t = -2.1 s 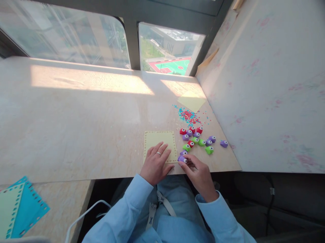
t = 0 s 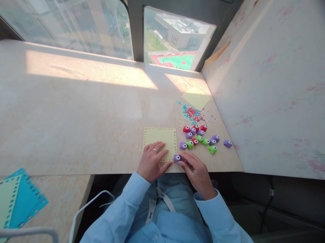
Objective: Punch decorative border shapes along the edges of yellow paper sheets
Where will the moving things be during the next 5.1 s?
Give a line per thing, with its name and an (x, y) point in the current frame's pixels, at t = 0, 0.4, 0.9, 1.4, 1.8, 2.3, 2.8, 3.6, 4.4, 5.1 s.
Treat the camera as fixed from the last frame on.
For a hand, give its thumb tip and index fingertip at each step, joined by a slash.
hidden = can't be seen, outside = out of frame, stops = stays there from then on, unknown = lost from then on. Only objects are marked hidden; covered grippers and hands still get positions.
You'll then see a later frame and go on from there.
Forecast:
purple craft punch: (177, 158) (177, 156) (177, 158) (177, 157) (177, 157) (176, 157) (176, 157) (183, 158) (197, 152) (198, 152)
yellow sheet with punched border: (160, 144) (160, 144) (161, 144) (161, 144) (160, 144) (160, 144) (160, 144) (159, 145) (157, 143) (153, 140)
left hand: (172, 161)/(169, 153) (171, 161)/(169, 153) (172, 161)/(169, 154) (172, 162)/(169, 154) (171, 162)/(170, 153) (171, 161)/(170, 154) (170, 161)/(170, 154) (168, 158)/(169, 154) (165, 158)/(166, 152) (164, 152)/(165, 154)
right hand: (181, 161)/(178, 154) (181, 159)/(177, 153) (182, 161)/(178, 157) (181, 160)/(179, 154) (179, 154)/(182, 156) (177, 155)/(182, 157) (177, 155)/(183, 159) (183, 158)/(181, 153) (197, 157)/(198, 149) (198, 154)/(198, 148)

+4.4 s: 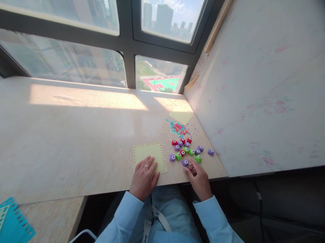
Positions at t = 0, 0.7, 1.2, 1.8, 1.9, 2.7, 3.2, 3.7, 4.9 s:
left hand: (157, 172)/(158, 166) (156, 165)/(157, 167) (148, 162)/(148, 165) (151, 164)/(153, 165) (151, 165)/(154, 166) (155, 160)/(155, 164) (155, 161)/(155, 166) (154, 162)/(153, 167) (152, 161)/(150, 167)
right hand: (186, 167)/(187, 160) (186, 164)/(186, 160) (166, 165)/(164, 159) (162, 160)/(158, 156) (161, 160)/(157, 157) (158, 163)/(153, 160) (158, 164)/(153, 161) (157, 166)/(152, 162) (168, 159)/(167, 164)

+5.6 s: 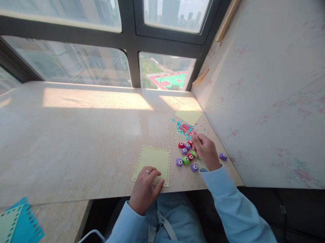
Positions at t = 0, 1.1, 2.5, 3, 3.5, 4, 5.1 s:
yellow sheet with punched border: (152, 165) (131, 148) (100, 179) (110, 169) (136, 164) (153, 152) (160, 143)
left hand: (163, 179)/(162, 177) (125, 163)/(120, 163) (81, 189)/(81, 187) (93, 173)/(93, 171) (122, 166)/(124, 166) (142, 153)/(143, 152) (151, 143)/(152, 140)
right hand: (192, 136)/(193, 145) (165, 185)/(162, 182) (138, 185)/(139, 184) (147, 188)/(146, 186) (155, 187)/(152, 186) (163, 188)/(159, 188) (165, 187)/(160, 189)

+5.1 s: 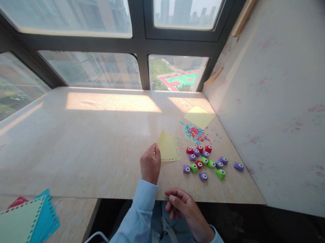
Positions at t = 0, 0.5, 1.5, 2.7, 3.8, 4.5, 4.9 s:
yellow sheet with punched border: (167, 147) (171, 138) (154, 158) (148, 168) (59, 184) outside outside
left hand: (157, 147)/(158, 144) (164, 139)/(164, 134) (138, 157)/(142, 155) (137, 170)/(138, 165) (70, 205)/(65, 211) (60, 230)/(54, 226) (98, 194)/(110, 188)
right hand: (170, 195)/(165, 195) (170, 195)/(165, 196) (176, 178)/(173, 171) (161, 178)/(164, 179) (162, 185)/(164, 184) (160, 190)/(163, 187) (162, 194)/(166, 187)

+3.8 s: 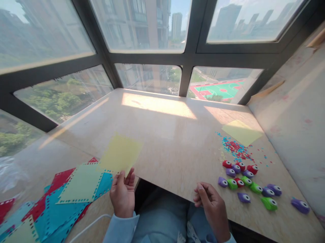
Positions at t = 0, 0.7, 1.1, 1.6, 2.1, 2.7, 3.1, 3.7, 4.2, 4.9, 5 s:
yellow sheet with punched border: (121, 155) (104, 168) stops
plain yellow paper sheet: (242, 132) (242, 132) (242, 132) (242, 132) (242, 132) (236, 130) (235, 131) (251, 127) (228, 126) (194, 160) (192, 159)
left hand: (126, 172)/(123, 175) (118, 187)/(116, 183) (148, 170)/(153, 171) (181, 157)/(183, 167) (186, 158)/(183, 166) (184, 157)/(182, 165) (184, 156)/(182, 165) (184, 156)/(182, 165) (186, 157)/(185, 165) (186, 158)/(186, 161) (185, 158)/(184, 160)
right hand: (199, 185)/(196, 186) (195, 188)/(196, 189) (196, 194)/(197, 190) (202, 192)/(198, 191) (242, 138)/(238, 133) (239, 143)/(244, 143) (244, 138)/(249, 140) (265, 125)/(262, 127) (261, 128)/(250, 130) (216, 178)/(213, 176) (218, 183)/(214, 181)

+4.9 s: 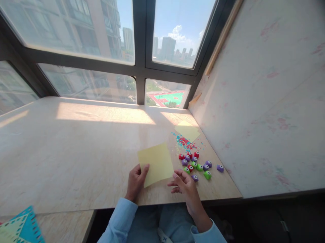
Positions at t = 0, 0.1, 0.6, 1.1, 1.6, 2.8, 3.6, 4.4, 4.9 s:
plain yellow paper sheet: (156, 164) (155, 164) (159, 169) (160, 170) (159, 173) (159, 175) stops
purple craft punch: (181, 171) (181, 171) (181, 171) (181, 171) (180, 175) (178, 178) (177, 177) (178, 174) (177, 173)
left hand: (149, 165)/(150, 167) (148, 164)/(148, 167) (148, 164)/(141, 157) (158, 176)/(156, 165) (157, 175)/(156, 168) (155, 174)/(155, 169) (158, 177)/(156, 170) (160, 179)/(157, 168) (161, 182)/(157, 168)
right hand: (173, 173)/(173, 172) (175, 177)/(174, 176) (194, 188)/(191, 187) (185, 182)/(183, 170) (182, 180)/(178, 171) (176, 180)/(177, 171) (177, 179)/(176, 173) (179, 177)/(178, 171) (179, 176)/(177, 169)

